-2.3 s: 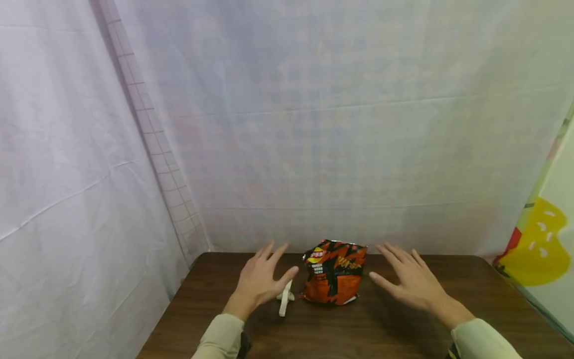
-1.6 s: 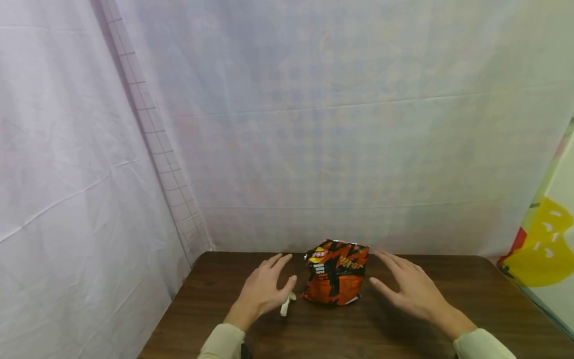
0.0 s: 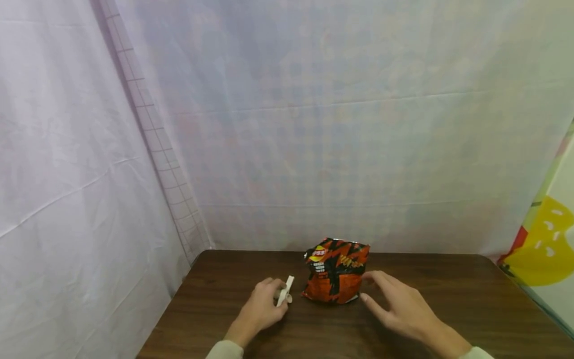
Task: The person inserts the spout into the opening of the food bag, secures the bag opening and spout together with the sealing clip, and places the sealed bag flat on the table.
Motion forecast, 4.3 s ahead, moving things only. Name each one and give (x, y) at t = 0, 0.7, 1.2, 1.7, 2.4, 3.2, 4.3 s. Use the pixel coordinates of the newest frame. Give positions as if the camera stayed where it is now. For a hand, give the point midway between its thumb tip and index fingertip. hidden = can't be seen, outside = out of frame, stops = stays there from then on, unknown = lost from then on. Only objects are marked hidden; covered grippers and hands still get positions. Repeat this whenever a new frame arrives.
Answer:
white hinged sealing clip: (284, 293) (298, 299) (315, 306) (326, 308) stops
cream capped spout: (289, 298) (300, 307) hidden hidden (320, 300) stops
left hand: (294, 292) (307, 298) (321, 308) (331, 311) (335, 296) stops
right hand: (366, 283) (356, 289) (350, 294) (346, 302) stops

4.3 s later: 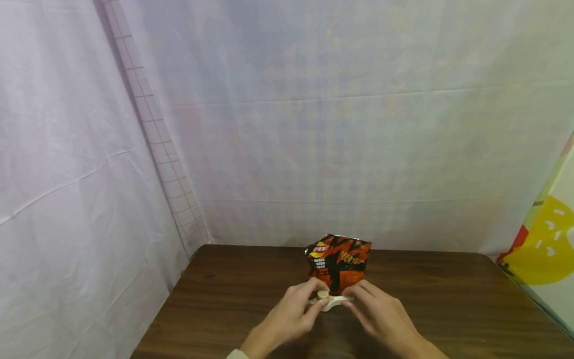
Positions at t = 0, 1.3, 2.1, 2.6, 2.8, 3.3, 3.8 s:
white hinged sealing clip: (329, 303) (329, 303) (328, 305) (328, 309) (328, 311) (332, 314) (329, 320)
right hand: (350, 297) (352, 297) (354, 302) (355, 313) (357, 318) (351, 319) (344, 333)

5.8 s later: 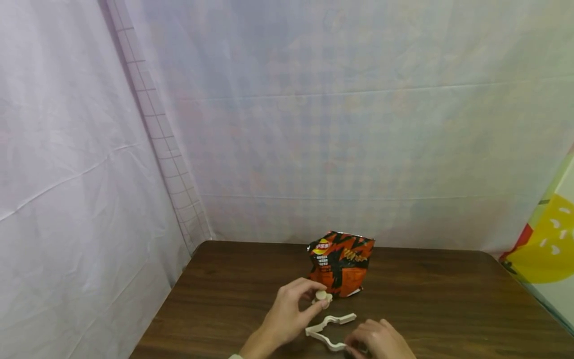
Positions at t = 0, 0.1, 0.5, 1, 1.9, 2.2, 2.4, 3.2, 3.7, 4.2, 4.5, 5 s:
cream capped spout: (322, 297) (322, 297) (321, 297) (321, 295) (312, 276) (309, 268) (309, 266) (306, 258) (304, 256) (301, 247) (304, 246) (308, 246)
left hand: (335, 293) (334, 293) (334, 292) (332, 290) (322, 269) (317, 261) (316, 258) (311, 249) (309, 248) (306, 241) (307, 239) (311, 239)
right hand: (353, 344) (353, 346) (354, 351) (351, 352) (364, 283) (363, 269) (362, 262) (362, 240) (359, 233) (357, 235) stops

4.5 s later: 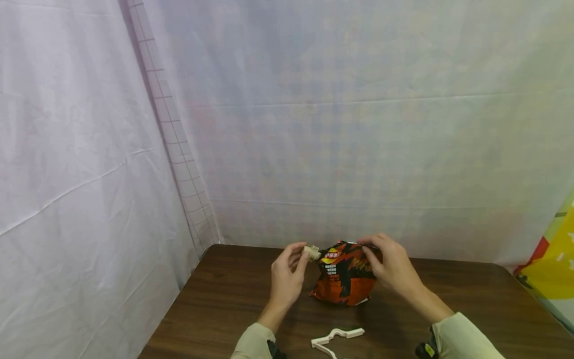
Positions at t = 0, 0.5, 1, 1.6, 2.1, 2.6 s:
left hand: (316, 246) (320, 246) (325, 247) stops
right hand: (366, 245) (366, 245) (366, 245) (366, 245) (351, 241) (337, 248)

